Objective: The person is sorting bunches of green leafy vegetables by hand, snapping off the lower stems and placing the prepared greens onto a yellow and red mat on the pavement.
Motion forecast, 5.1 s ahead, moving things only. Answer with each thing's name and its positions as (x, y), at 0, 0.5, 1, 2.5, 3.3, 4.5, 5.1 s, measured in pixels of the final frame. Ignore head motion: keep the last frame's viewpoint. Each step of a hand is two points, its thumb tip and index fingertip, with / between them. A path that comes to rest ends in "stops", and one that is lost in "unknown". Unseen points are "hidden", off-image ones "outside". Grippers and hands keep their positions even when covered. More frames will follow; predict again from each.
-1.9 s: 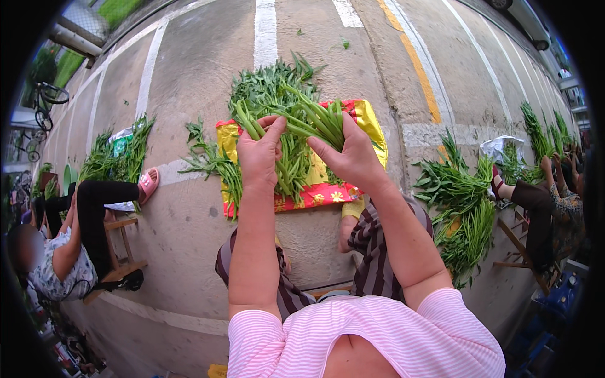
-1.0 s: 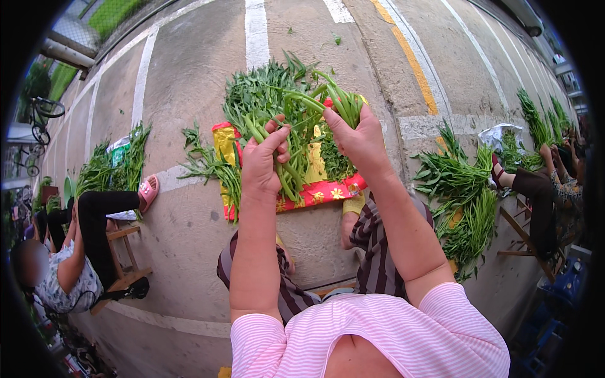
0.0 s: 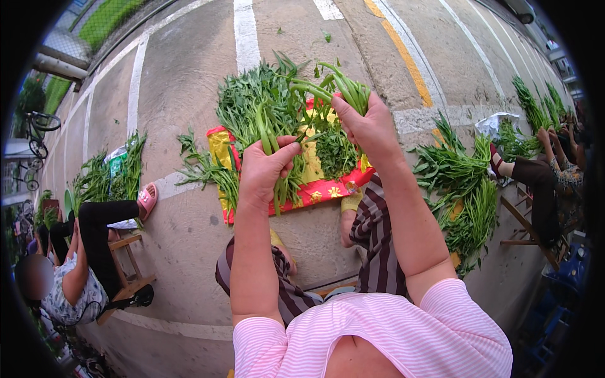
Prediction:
large bunch of water spinach: (350, 94) (347, 96) (339, 103) (347, 96) (314, 120) (331, 111) (333, 110)
few water spinach stalks: (268, 142) (259, 139) (245, 147) (307, 131) (272, 127) (273, 132) (265, 136)
left hand: (296, 146)/(294, 142) (286, 141)/(285, 138) (264, 134)/(264, 131) (327, 136)/(335, 130) (297, 123)/(301, 122) (304, 129)/(302, 127) (290, 124)/(289, 122)
right hand: (336, 98)/(342, 101) (333, 102)/(337, 100) (327, 107)/(335, 117) (338, 102)/(346, 109) (308, 139)/(324, 122) (322, 121)/(321, 116) (323, 119)/(325, 115)

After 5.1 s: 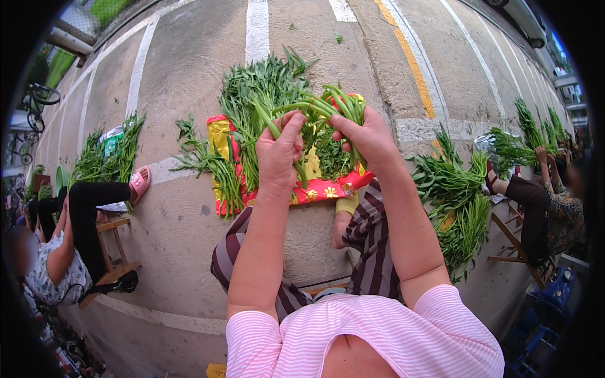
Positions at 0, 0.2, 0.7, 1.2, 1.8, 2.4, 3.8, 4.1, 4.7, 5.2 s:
large bunch of water spinach: (345, 110) (343, 109) (339, 115) (334, 118) (341, 114) (337, 116) (387, 55) (385, 53) (359, 63) (344, 87)
few water spinach stalks: (273, 128) (281, 124) (286, 124) (274, 126) (281, 124) (277, 124) (253, 122) (261, 125) (284, 118) (299, 130)
left hand: (300, 118)/(299, 116) (313, 124)/(311, 121) (317, 131)/(315, 129) (303, 127)/(301, 125) (311, 135)/(309, 133) (302, 129)/(301, 133) (276, 115)/(274, 114) (286, 119)/(281, 117) (309, 119)/(307, 116) (271, 112)/(295, 102)
right hand: (334, 117)/(336, 114) (333, 118)/(335, 114) (326, 130)/(332, 121) (324, 135)/(329, 125) (330, 125)/(333, 121) (325, 126)/(326, 126) (422, 85)/(408, 78) (426, 86)/(409, 76) (393, 86)/(374, 83) (354, 94)/(343, 99)

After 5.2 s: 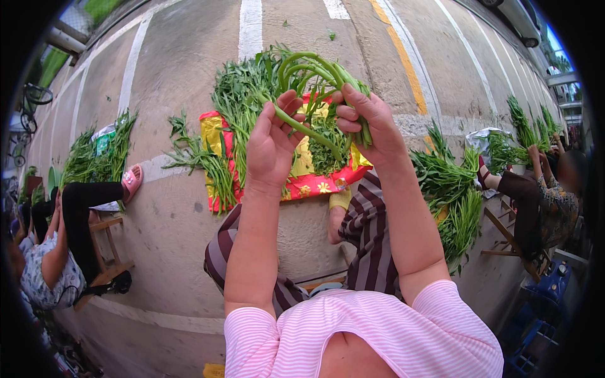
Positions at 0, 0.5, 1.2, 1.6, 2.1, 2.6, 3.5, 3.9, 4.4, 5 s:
large bunch of water spinach: (340, 80) (329, 101) (314, 90) (329, 77) (333, 72) (331, 76) (349, 74) (351, 73) (344, 74) (339, 72)
few water spinach stalks: (295, 123) (271, 105) hidden hidden hidden hidden hidden hidden hidden hidden
left hand: (267, 105)/(290, 95) (278, 104)/(288, 97) (286, 107)/(289, 106) (258, 107)/(261, 104) (272, 111)/(269, 103) (300, 120)/(295, 112) (302, 121)/(301, 115) (298, 126)/(296, 124) (275, 119)/(275, 115) (337, 135)/(337, 123)
right hand: (350, 87)/(339, 92) (312, 116)/(321, 101) (324, 107)/(322, 101) (350, 92)/(340, 90) (358, 87)/(352, 86) (353, 92)/(346, 88) (365, 86)/(358, 85) (368, 86)/(359, 85) (370, 89)/(357, 85) (365, 86)/(356, 87)

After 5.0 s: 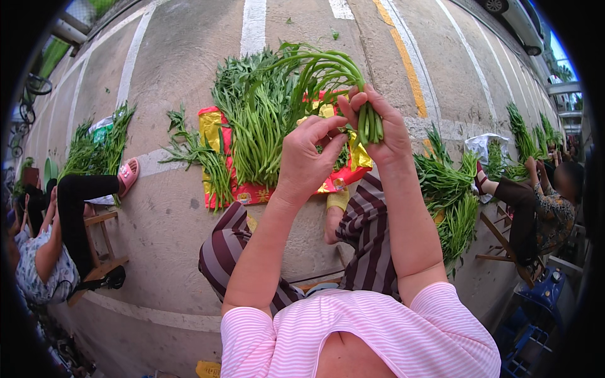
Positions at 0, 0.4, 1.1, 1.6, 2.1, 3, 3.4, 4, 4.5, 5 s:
large bunch of water spinach: (345, 72) (348, 71) (348, 71) (347, 72) (359, 70) (331, 41) (282, 9) (263, 112) (265, 116) hidden
left hand: (341, 135)/(342, 123) (332, 132)/(331, 126) (340, 138)/(342, 129) (336, 134)/(339, 131) (349, 146)/(350, 140) (325, 225)/(326, 217) (314, 227)/(315, 216) (299, 259)/(304, 243) (311, 253)/(313, 249) (322, 224)/(319, 215)
right hand: (371, 87)/(362, 88) (377, 88)/(365, 87) (375, 88)/(361, 85) (372, 89)/(359, 85) (383, 87)/(369, 82) (369, 38)/(356, 38) outside (264, 143)/(271, 142) (262, 155)/(277, 148) (274, 164)/(285, 160)

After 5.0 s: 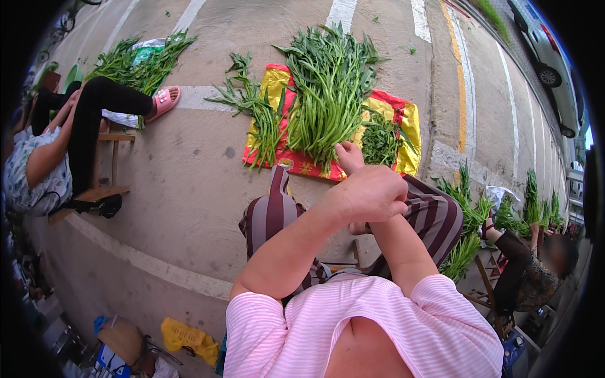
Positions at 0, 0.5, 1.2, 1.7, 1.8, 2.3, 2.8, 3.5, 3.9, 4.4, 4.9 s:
small bunch of water spinach: (257, 112) (257, 112) (257, 125) (262, 122) (259, 124) (248, 121) (225, 113) (265, 85) (344, 125) (371, 163) (310, 157)
single water spinach stalk: hidden hidden hidden hidden hidden hidden hidden hidden hidden (399, 205) (432, 151)
left hand: (401, 209)/(396, 200) (255, 131)/(256, 131) (252, 157)/(244, 152) (268, 144)/(264, 148) (264, 147)/(259, 149) (253, 144)/(248, 147) (228, 126)/(231, 129) (283, 113)/(289, 98) (363, 175)/(373, 155) (382, 209)/(386, 195) (325, 178)/(330, 170)
right hand: (334, 142)/(341, 142) (291, 182)/(290, 183) (261, 159)/(270, 156) (254, 167)/(256, 158) (263, 170)/(262, 158) (277, 178)/(279, 170) (321, 178)/(322, 179) (330, 135)/(320, 128) (366, 193)/(357, 184) (405, 225)/(399, 214) (465, 183)/(457, 176)

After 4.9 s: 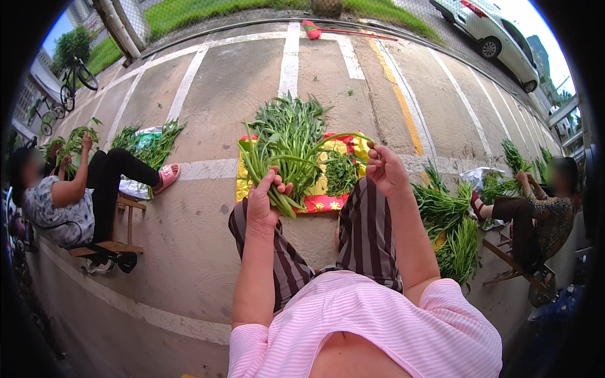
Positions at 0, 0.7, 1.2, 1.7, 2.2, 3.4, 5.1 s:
small bunch of water spinach: (265, 170) (285, 138) (273, 93) (289, 109) (271, 106) (282, 104) (288, 114)
single water spinach stalk: (340, 136) (299, 131) (287, 80) (307, 101) (288, 90) (298, 91) (311, 104)
left hand: (270, 172)/(274, 169) (294, 138)/(296, 138) (264, 102)/(279, 100) (285, 118)/(297, 116) (268, 110)/(281, 106) (279, 106)/(290, 103) (296, 112)/(300, 114)
right hand: (378, 145)/(370, 144) (304, 155)/(303, 146) (325, 113)/(321, 112) (312, 114)/(313, 109) (314, 112)/(310, 113) (340, 104)/(338, 109) (302, 110)/(304, 115)

